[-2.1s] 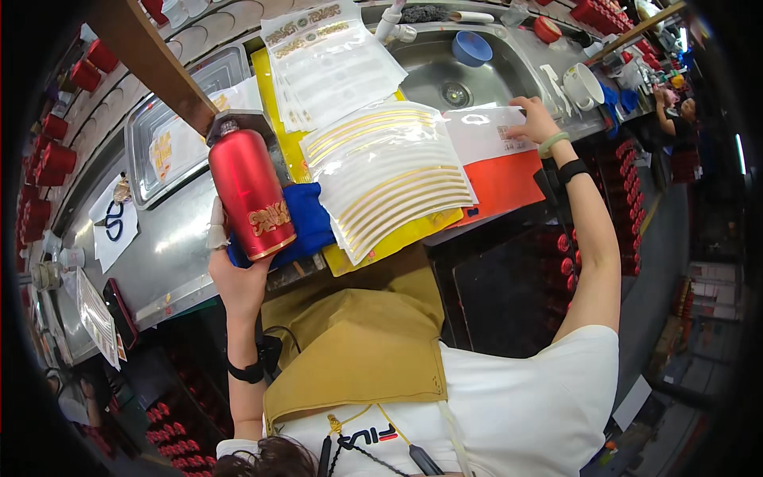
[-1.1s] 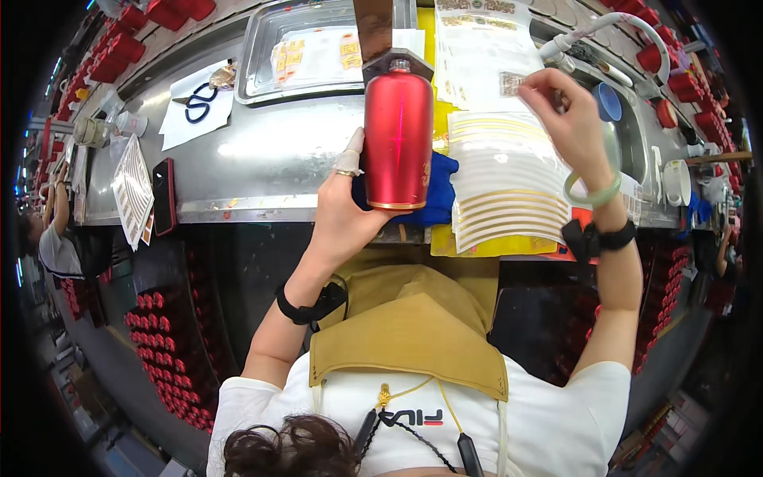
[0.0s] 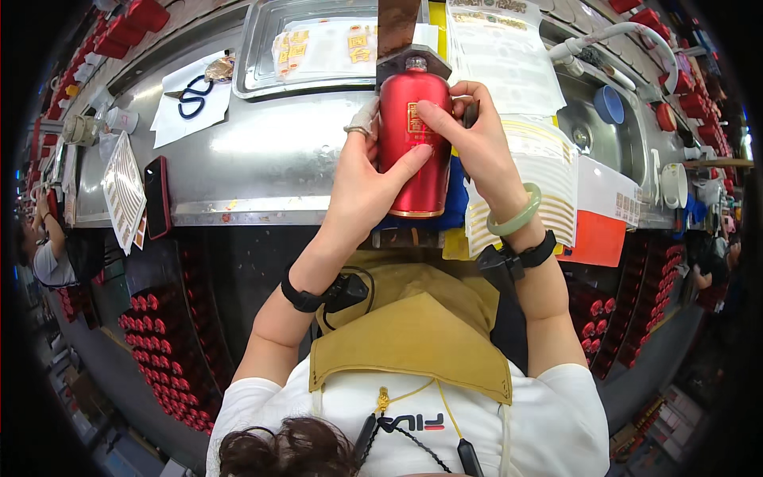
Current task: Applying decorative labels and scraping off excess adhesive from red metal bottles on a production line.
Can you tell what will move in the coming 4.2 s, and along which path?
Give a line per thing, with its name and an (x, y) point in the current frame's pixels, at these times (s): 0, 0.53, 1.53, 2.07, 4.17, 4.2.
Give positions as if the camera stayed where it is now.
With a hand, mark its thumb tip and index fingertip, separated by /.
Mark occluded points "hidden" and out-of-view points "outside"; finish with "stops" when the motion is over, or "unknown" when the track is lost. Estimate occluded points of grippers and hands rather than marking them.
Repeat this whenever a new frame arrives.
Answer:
dark flat scraper: (470, 113) (470, 115) (472, 119) (478, 147) (472, 118) (471, 118)
left hand: (429, 150)/(390, 101) (403, 130)/(387, 100) (410, 129)/(386, 97) (420, 139)/(389, 98) stops
right hand: (417, 109)/(444, 95) (420, 107)/(445, 97) (421, 112)/(443, 97) (480, 131)/(476, 110) (421, 117)/(442, 111) (421, 118)/(442, 111)

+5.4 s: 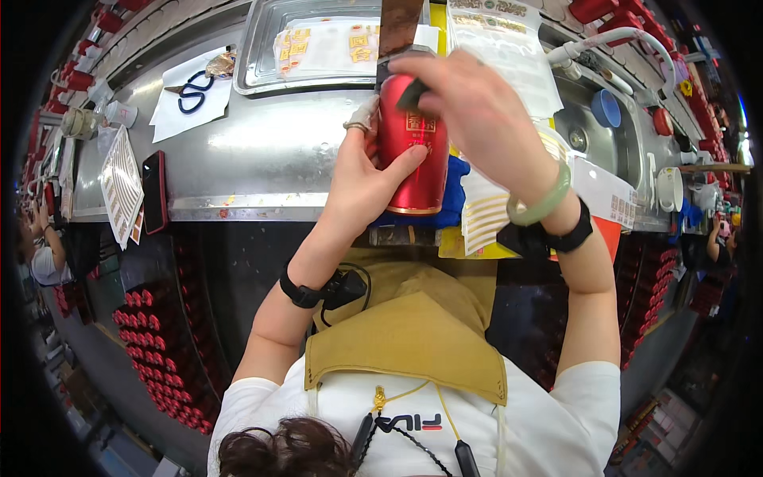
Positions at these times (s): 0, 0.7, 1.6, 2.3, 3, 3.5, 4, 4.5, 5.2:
red metal bottle: (414, 143) (416, 139) (400, 133) (563, 309) (572, 310) hidden hidden hidden hidden
red metal bottle: hidden hidden hidden hidden hidden outside outside outside (168, 55)
dark flat scraper: (412, 94) hidden (475, 25) (584, 335) hidden hidden (597, 116) (611, 120) (512, 127)
square gold-character decal: (420, 125) (420, 121) (384, 111) hidden hidden hidden hidden hidden hidden
left hand: (425, 150)/(388, 102) (304, 115)/(320, 99) (406, 114)/(391, 114) (520, 287)/(577, 230) (459, 208)/(476, 174) (340, 130)/(337, 98) (180, 13)/(150, 12) outside (258, 88)/(220, 34)
right hand: (440, 98)/(409, 66) (427, 101)/(409, 91) (461, 38)/(484, 7) (586, 317)/(584, 314) (572, 309)/(568, 311) (642, 236)/(642, 231) (584, 101)/(584, 95) (602, 109)/(603, 106) (477, 112)/(475, 96)

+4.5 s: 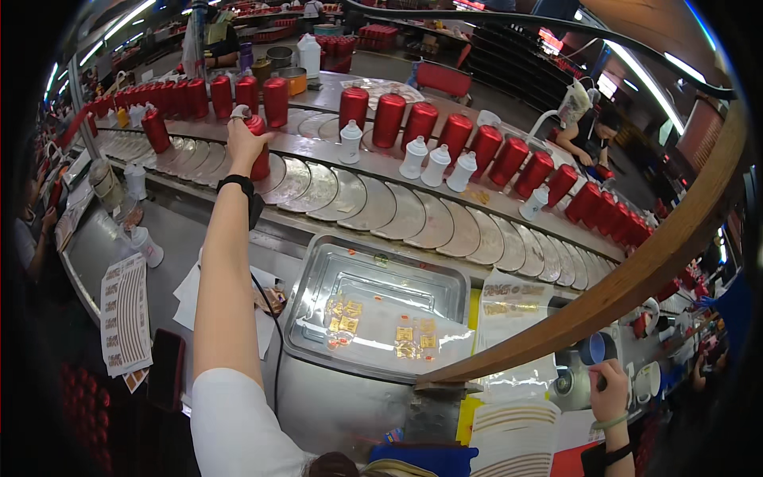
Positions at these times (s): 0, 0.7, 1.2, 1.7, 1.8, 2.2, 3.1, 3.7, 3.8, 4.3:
red metal bottle: (256, 148) (318, 431) (389, 465) (370, 435) (374, 432) (377, 433) (390, 445) (392, 471) (394, 474) outside
red metal bottle: (156, 131) (156, 131) (156, 131) (156, 131) (156, 131) (225, 141) (220, 296) (240, 387) (239, 385) (234, 393)
dark flat scraper: (600, 382) (527, 435) (423, 455) hidden hidden hidden hidden hidden hidden hidden
left hand: (272, 133)/(246, 108) (338, 398)/(317, 340) (399, 455)/(404, 398) (247, 198)/(235, 174) (248, 166)/(232, 146) (241, 127)/(210, 104) (237, 264)/(208, 222) (250, 342)/(214, 313) (251, 343)/(212, 311) (235, 351)/(177, 317)
right hand: (594, 375)/(595, 372) (503, 425)/(507, 418) (388, 453)/(383, 431) (379, 461)/(394, 432) (382, 459)/(396, 431) (401, 462)/(400, 447) (375, 451)/(384, 422) (366, 442)/(379, 407) (368, 442)/(382, 406) outside/(484, 468)

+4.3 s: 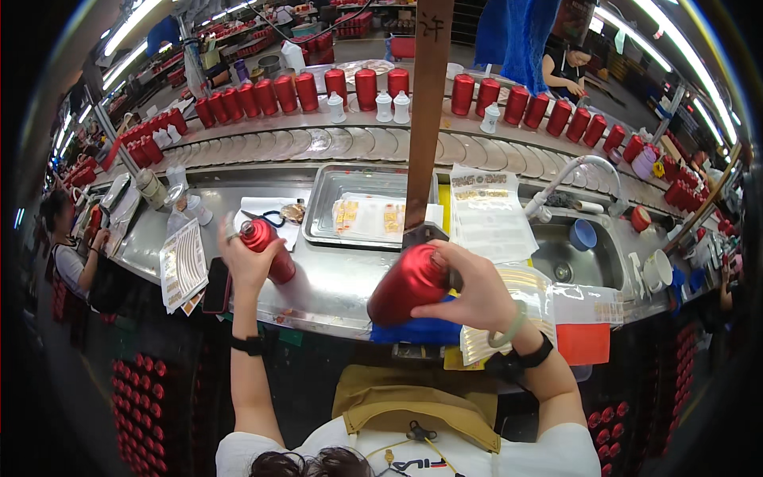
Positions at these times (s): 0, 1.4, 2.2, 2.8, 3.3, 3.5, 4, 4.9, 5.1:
red metal bottle: (409, 284) (427, 285) stops
tall gold two-character decal: hidden hidden (443, 200) (557, 266) (524, 236) (472, 252) (430, 274) stops
left hand: (271, 237)/(233, 216) (437, 300)/(408, 255) (437, 298)/(409, 252) (431, 293)/(407, 251) (433, 283)/(411, 249) (420, 272)/(412, 250) (431, 285)/(410, 251) stops
right hand: (418, 312)/(431, 263) (450, 224)/(434, 220) (446, 208)/(448, 212) (559, 258)/(561, 259) (536, 231)/(537, 227) (487, 235)/(483, 232) (432, 250)/(431, 243) stops

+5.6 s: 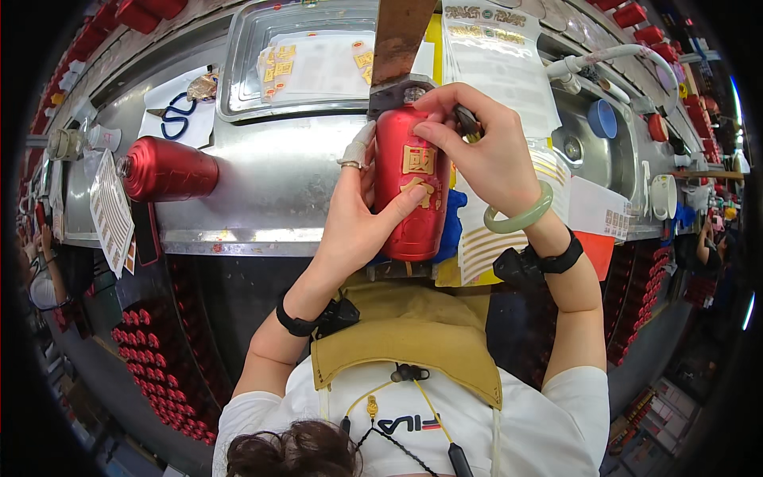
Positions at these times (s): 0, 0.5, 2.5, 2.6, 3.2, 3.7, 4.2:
dark flat scraper: (466, 120) (475, 157) (468, 145) (468, 145) (467, 143) (471, 150) (475, 159)
left hand: (423, 190)/(380, 126) (405, 152)/(383, 107) (428, 191)/(381, 127) (427, 191)/(380, 127) (432, 188)/(381, 122) (363, 148)/(385, 126) (388, 177)/(384, 132)
right hand: (423, 130)/(423, 109) (426, 151)/(437, 117) (416, 151)/(440, 115) (416, 151)/(440, 116) (415, 151)/(440, 116) (460, 145)/(453, 117) (476, 159)/(485, 123)

